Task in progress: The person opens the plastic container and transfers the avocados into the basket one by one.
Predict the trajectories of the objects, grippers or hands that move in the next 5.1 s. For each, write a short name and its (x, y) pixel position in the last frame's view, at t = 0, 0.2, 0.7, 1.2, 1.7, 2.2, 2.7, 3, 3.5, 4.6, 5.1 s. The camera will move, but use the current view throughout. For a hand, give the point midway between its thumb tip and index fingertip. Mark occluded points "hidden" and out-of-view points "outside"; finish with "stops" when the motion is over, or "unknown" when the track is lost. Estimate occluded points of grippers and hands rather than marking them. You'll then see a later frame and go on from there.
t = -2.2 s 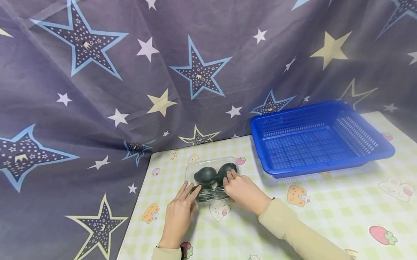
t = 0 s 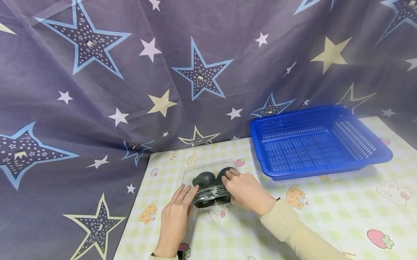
clear plastic clamshell container: (212, 184) (212, 184) (212, 185) (213, 182) (213, 181) (212, 178) (212, 176) stops
left hand: (189, 193) (186, 191) (184, 180) (183, 170) (175, 159) (170, 157) (173, 159) (175, 161) (179, 163) (177, 172) (179, 182)
right hand: (224, 185) (225, 183) (224, 173) (223, 159) (224, 154) (224, 149) (226, 145) (225, 148) (226, 154) (223, 171) (220, 177)

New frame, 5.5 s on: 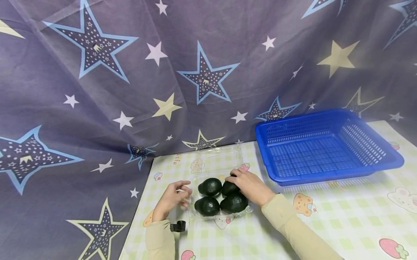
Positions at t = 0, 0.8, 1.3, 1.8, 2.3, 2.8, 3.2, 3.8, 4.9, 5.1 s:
dark green avocado: (230, 187) (231, 181) (238, 172) (254, 161) (270, 155) (283, 157) (286, 161) (286, 167) (284, 170) (284, 170)
right hand: (226, 182) (225, 181) (232, 172) (250, 160) (265, 156) (277, 156) (281, 159) (281, 163) (271, 149) (263, 153)

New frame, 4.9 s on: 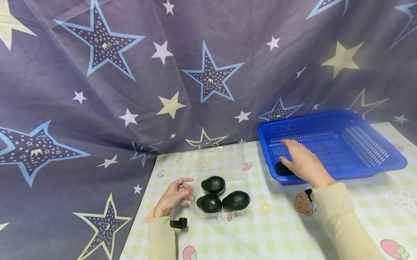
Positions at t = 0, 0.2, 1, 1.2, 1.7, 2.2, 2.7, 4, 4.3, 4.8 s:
dark green avocado: (237, 201) (237, 201) (237, 201) (237, 201) (237, 201) (237, 201) (235, 200) (239, 191) (243, 185) (252, 174)
right hand: (273, 149) (266, 152) (240, 173) (237, 179) (231, 189) (230, 194) (230, 201) (233, 191) (237, 184) (244, 174)

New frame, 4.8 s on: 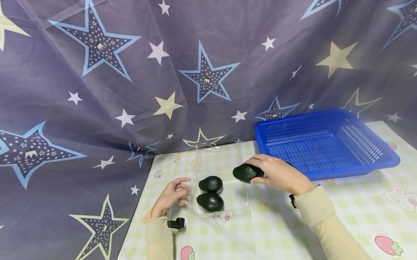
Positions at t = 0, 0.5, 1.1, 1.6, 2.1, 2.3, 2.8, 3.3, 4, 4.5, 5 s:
dark green avocado: (248, 173) (256, 166) (262, 161) (266, 158) (270, 154) (271, 153) (275, 150) stops
right hand: (241, 173) (249, 166) (255, 161) (260, 156) (264, 152) (265, 151) (268, 149) stops

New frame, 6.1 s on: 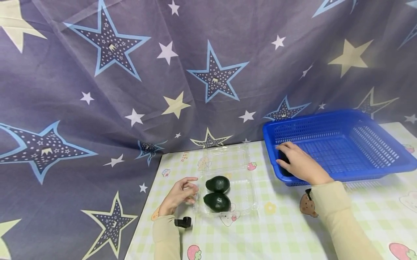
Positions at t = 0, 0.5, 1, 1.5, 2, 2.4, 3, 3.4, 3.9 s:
right hand: (269, 154) (255, 157) (243, 161) (231, 170) (224, 178) (221, 182) (219, 183) (216, 185) (215, 185)

